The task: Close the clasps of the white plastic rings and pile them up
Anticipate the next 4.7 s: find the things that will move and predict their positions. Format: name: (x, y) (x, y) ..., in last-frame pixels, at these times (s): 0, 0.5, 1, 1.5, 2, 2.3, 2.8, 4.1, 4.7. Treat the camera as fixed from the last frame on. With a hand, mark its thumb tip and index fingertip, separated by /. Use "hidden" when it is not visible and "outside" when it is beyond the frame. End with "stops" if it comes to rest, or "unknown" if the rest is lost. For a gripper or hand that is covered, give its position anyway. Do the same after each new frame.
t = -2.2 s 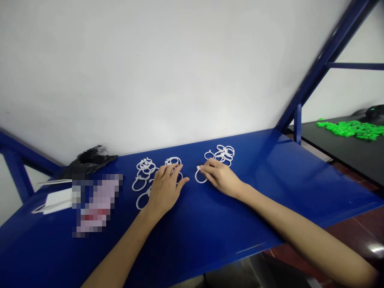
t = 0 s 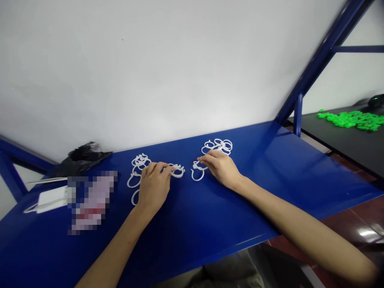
white plastic ring: (197, 174) (197, 179) (200, 170) (196, 186) (205, 158) (218, 149) hidden hidden hidden
white plastic ring: (177, 171) (189, 175) (187, 175) (188, 175) (188, 175) (192, 178) (190, 176) (195, 190) (216, 148)
white plastic ring: (175, 170) (178, 170) (181, 170) (182, 169) (182, 169) (186, 173) stops
left hand: (169, 172)/(175, 169) (195, 186)/(195, 180) (187, 177)/(187, 169) (185, 178)/(190, 182) (189, 182)/(190, 177) (190, 181)/(192, 180) (189, 180)/(190, 181) (187, 180)/(192, 183) (190, 180)/(189, 173)
right hand: (203, 161)/(198, 160) (198, 165)/(195, 163) (200, 164)/(197, 163) (194, 179)/(193, 183) (206, 153)/(202, 152) (216, 142)/(216, 139) (195, 169)/(199, 172) (193, 184)/(190, 186) (218, 145)/(210, 143)

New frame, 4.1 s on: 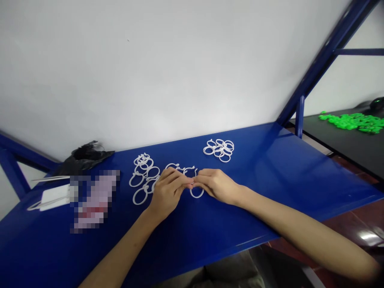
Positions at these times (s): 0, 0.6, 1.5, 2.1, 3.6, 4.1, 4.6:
white plastic ring: (197, 190) (217, 149) hidden hidden hidden hidden hidden
white plastic ring: (190, 174) (190, 174) (192, 174) (200, 187) (220, 149) (221, 144) hidden
white plastic ring: hidden hidden hidden (181, 173) (183, 173) (187, 178) (191, 177)
left hand: (189, 180)/(193, 183) (192, 180)/(191, 173) (192, 182)/(194, 180) (193, 181)/(195, 176) (185, 177)/(186, 176) (191, 182)/(187, 184) (196, 184)/(190, 186)
right hand: (194, 184)/(192, 186) (219, 145)/(211, 144) (205, 154)/(206, 159) (198, 180)/(196, 181) (219, 144)/(217, 143) (218, 137)/(217, 139) (196, 178)/(200, 181)

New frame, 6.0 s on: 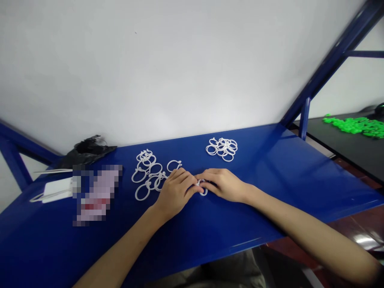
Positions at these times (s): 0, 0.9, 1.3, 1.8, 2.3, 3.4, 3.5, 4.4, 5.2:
white plastic ring: (202, 188) (213, 165) (219, 156) (219, 156) (219, 156) hidden hidden hidden hidden
white plastic ring: (174, 166) (176, 165) (179, 169) (184, 171) (201, 186) (215, 164) (219, 159) stops
white plastic ring: hidden hidden hidden hidden hidden hidden hidden (178, 179) (194, 180)
left hand: (200, 184)/(196, 187) (186, 172)/(183, 164) (182, 172)/(180, 174) (183, 174)/(190, 166) (198, 180)/(190, 185) (184, 173)/(178, 165) (180, 173)/(173, 166) (171, 175)/(179, 169) (195, 181)/(194, 174)
right hand: (201, 184)/(193, 180) (213, 161)/(207, 160) (219, 151)/(219, 151) (210, 163)/(209, 162) (199, 183)/(197, 185) (216, 161)/(208, 158) (219, 156)/(213, 154) (220, 149)/(219, 152) (204, 178)/(203, 178)

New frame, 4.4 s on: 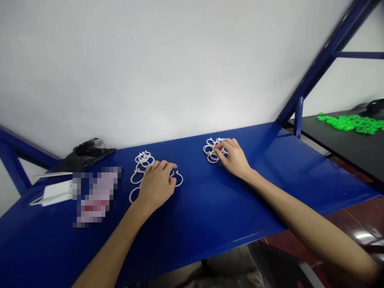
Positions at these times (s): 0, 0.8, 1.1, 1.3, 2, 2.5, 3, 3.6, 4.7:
white plastic ring: (176, 179) (192, 179) (201, 186) (200, 186) (191, 179) (195, 175) (201, 192) (223, 149) hidden
white plastic ring: hidden (181, 184) (181, 184) (181, 184) (181, 184) (181, 184) (181, 184) (178, 184) (197, 176)
left hand: (169, 176)/(177, 169) (192, 180)/(192, 174) (195, 183)/(196, 180) (194, 182)/(194, 183) (185, 178)/(185, 180) (188, 175)/(190, 166) (194, 179)/(192, 186) (173, 179)/(183, 174) (191, 178)/(186, 186)
right hand: (216, 149)/(216, 151) (201, 177)/(200, 177) (199, 180)/(197, 181) (198, 181)/(194, 183) (196, 188)/(197, 182) (201, 174)/(197, 173) (200, 187)/(194, 187) (221, 145)/(217, 142) (199, 172)/(198, 174)

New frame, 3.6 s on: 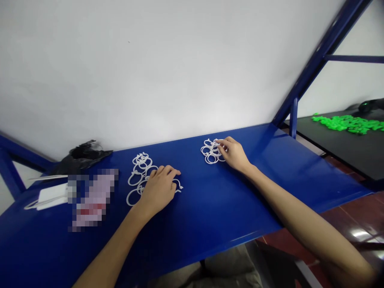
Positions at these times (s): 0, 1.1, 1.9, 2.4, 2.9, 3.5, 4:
white plastic ring: (176, 186) (194, 177) (192, 186) (193, 189) (196, 178) (222, 148) hidden
white plastic ring: (152, 171) (152, 171) (152, 171) (152, 171) (152, 171) (174, 168) (194, 174)
left hand: (171, 180)/(181, 175) (188, 179)/(184, 187) (186, 176)/(185, 179) (188, 181)/(188, 185) (188, 175)/(187, 175) (175, 173)/(174, 174) (189, 181)/(190, 180)
right hand: (218, 146)/(214, 143) (197, 173)/(196, 175) (193, 181)/(192, 181) (195, 184)/(194, 185) (198, 173)/(195, 173) (219, 146)/(217, 145) (198, 172)/(196, 166)

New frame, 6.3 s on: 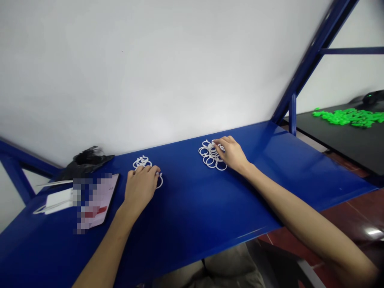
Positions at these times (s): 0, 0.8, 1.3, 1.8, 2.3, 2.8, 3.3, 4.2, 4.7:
white plastic ring: (157, 182) (191, 185) (193, 190) (218, 149) (215, 150) hidden hidden hidden hidden
white plastic ring: hidden hidden hidden hidden hidden (170, 176) (178, 175) (174, 169) (188, 176)
left hand: (157, 173)/(159, 173) (189, 180)/(186, 178) (190, 183)/(187, 188) (153, 172)/(149, 169) (165, 171)/(165, 167) (173, 173)/(173, 174) (182, 178)/(182, 177) (176, 174)/(176, 167) (193, 184)/(194, 179)
right hand: (216, 145)/(212, 143) (194, 178)/(189, 180) (193, 186)/(192, 187) (219, 145)/(216, 145) (215, 147)/(214, 148) (225, 160)/(225, 160) (227, 159)/(226, 160) (212, 172)/(213, 167) (192, 181)/(194, 182)

